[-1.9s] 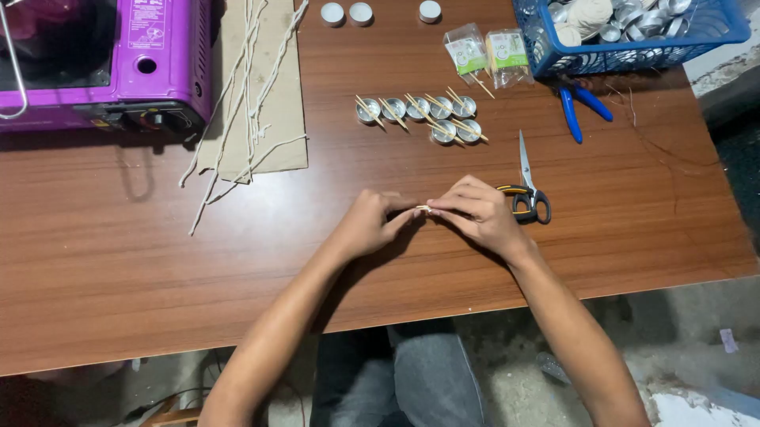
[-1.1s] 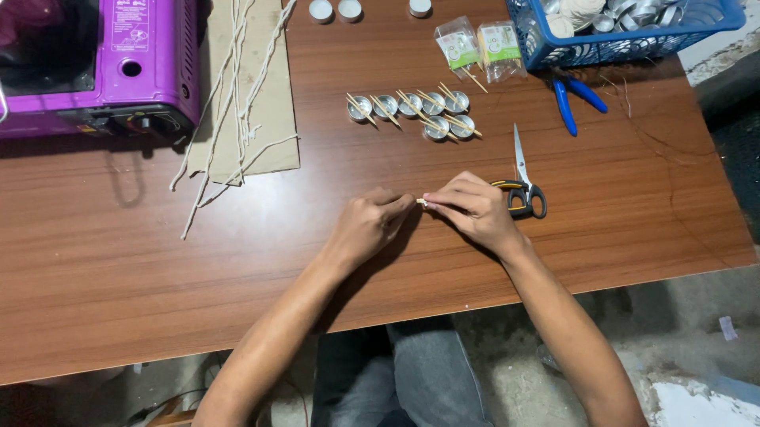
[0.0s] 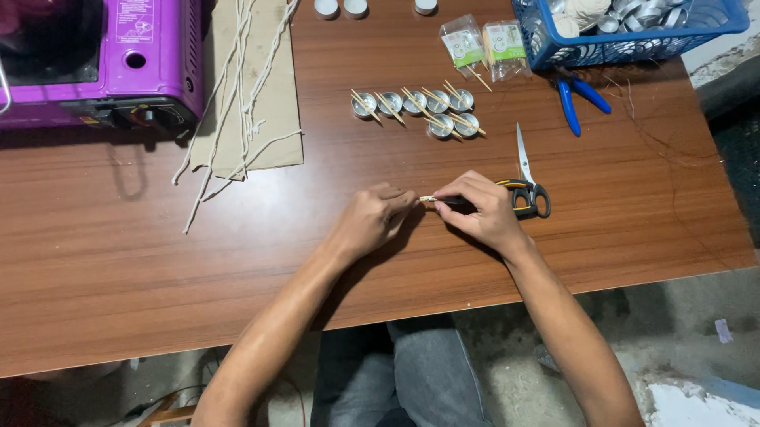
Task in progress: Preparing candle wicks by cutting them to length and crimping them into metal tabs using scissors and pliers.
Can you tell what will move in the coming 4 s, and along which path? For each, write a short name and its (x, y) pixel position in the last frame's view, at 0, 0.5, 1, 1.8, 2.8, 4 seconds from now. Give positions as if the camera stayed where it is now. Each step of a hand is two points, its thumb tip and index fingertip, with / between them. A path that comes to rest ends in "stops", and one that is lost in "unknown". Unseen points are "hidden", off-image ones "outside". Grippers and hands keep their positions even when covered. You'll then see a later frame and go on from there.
toothpick pair with short wick: (426, 199) (427, 199) (426, 198) (425, 198) (409, 177) (421, 188)
yellow and black needle-nose pliers: (468, 204) (468, 204) (468, 204) (468, 204) (503, 191) (445, 220)
left hand: (408, 208)/(416, 207) (411, 207)/(415, 208) (410, 208)/(416, 205) (409, 206)/(417, 205) (396, 189)/(406, 184) (408, 198)/(418, 193)
right hand: (435, 204)/(434, 197) (433, 204)/(433, 202) (435, 201)/(432, 200) (436, 203)/(428, 198) (500, 205)/(515, 207) (450, 220)/(449, 247)

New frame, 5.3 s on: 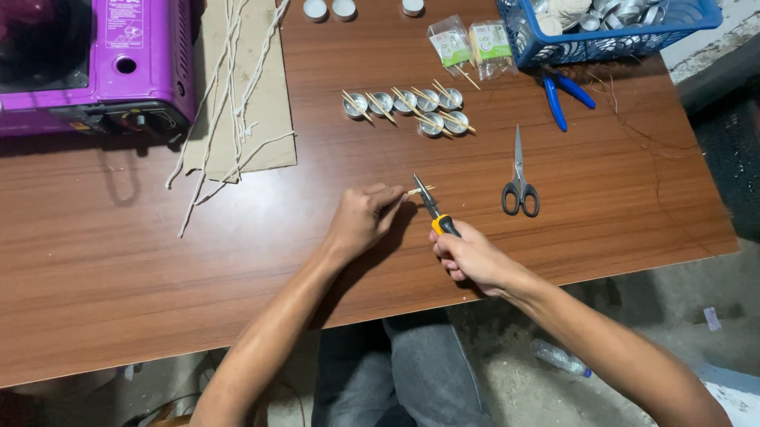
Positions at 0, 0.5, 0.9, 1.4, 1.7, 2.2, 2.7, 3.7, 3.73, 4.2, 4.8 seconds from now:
yellow and black needle-nose pliers: (442, 223) (443, 222) (441, 220) (472, 211) (491, 183) (469, 183) (465, 184) stops
left hand: (403, 201)/(412, 196) (403, 198)/(411, 196) (403, 197)/(411, 195) (393, 190)/(401, 184) (396, 193)/(405, 189) (392, 191)/(402, 186) (394, 195)/(404, 190) stops
right hand: (436, 249)/(429, 241) (443, 248)/(427, 233) (438, 246)/(431, 235) (482, 244)/(460, 209) (494, 206)/(471, 177) (478, 189)/(455, 172) (472, 191)/(453, 175) stops

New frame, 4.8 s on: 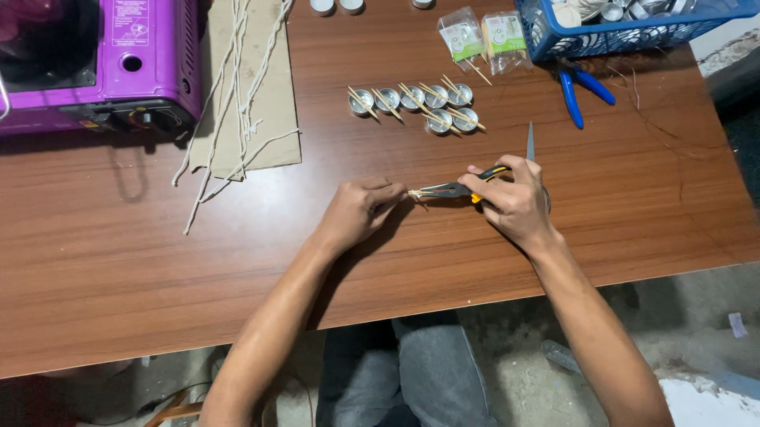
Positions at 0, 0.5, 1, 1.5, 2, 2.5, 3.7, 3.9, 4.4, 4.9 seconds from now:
right hand: (479, 190)/(464, 179) (481, 193)/(463, 178) (480, 193)/(459, 181) (480, 193)/(459, 179) (481, 194)/(463, 181) (480, 196)/(464, 182) (478, 194)/(460, 180) (476, 194)/(461, 179) (470, 193)/(479, 171) (466, 191)/(480, 177)

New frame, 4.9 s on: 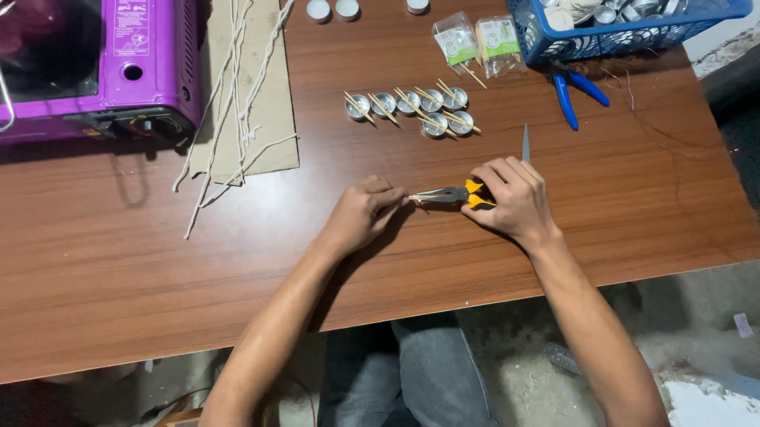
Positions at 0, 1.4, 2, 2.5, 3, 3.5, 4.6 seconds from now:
toothpick pair with short wick: (416, 197) (415, 194) (415, 194) (415, 195) (412, 191) (403, 185) (405, 185)
yellow and black needle-nose pliers: (471, 193) (469, 188) (469, 188) (469, 188) (474, 183) (494, 186) (438, 223)
right hand: (463, 193)/(476, 178) (463, 195)/(476, 180) (464, 191)/(477, 178) (466, 190)/(486, 190) (472, 187)/(489, 189) (486, 198)/(481, 210) (439, 235)/(433, 248)

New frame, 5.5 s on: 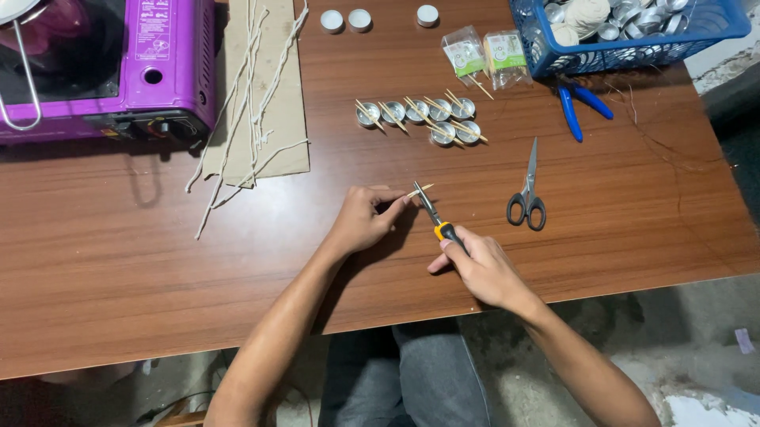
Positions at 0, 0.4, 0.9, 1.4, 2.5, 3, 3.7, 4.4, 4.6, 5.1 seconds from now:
yellow and black needle-nose pliers: (443, 230) (443, 229) (444, 231) (444, 241) (441, 240) (440, 240) (456, 236) (521, 163) (527, 154) (529, 149)
left hand: (407, 201)/(417, 194) (406, 202)/(415, 194) (407, 203)/(419, 198) (413, 211)/(424, 205) (407, 198)/(412, 212) (408, 203)/(412, 218) (398, 192)/(403, 207) (394, 185)/(389, 206) (398, 186)/(393, 207) (398, 190)/(393, 208)
right hand: (445, 241)/(438, 257) (444, 239)/(439, 257) (442, 252)/(449, 233) (434, 259)/(433, 258) (437, 267)/(420, 253) (435, 264)/(421, 256) (456, 261)/(437, 245) (506, 177)/(530, 158) (513, 167)/(535, 148) (447, 183)/(445, 168)

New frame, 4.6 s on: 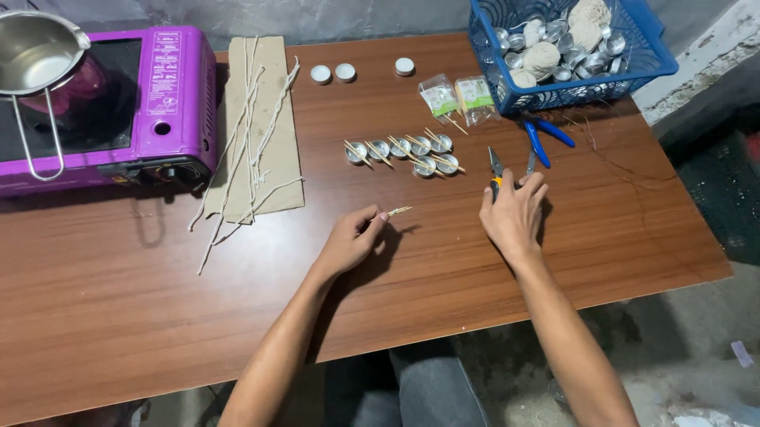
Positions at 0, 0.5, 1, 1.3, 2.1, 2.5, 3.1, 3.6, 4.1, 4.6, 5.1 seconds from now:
toothpick pair with short wick: (395, 211) (397, 213) (404, 226) (403, 226) (409, 218) stops
left hand: (385, 214)/(382, 234) (385, 218)/(382, 235) (395, 227)/(387, 245) (395, 224)/(388, 238) (400, 228)/(404, 218) (400, 226)/(406, 222) (395, 224)/(403, 218) stops
right hand: (490, 193)/(508, 174) (430, 210)/(427, 196) (409, 229)/(406, 224) (410, 227)/(407, 222) (418, 221)/(412, 215) (416, 222)/(411, 215) (418, 222)/(413, 215) (431, 212)/(431, 188) (571, 73)/(571, 75) (544, 75)/(571, 89) (548, 81)/(548, 82)

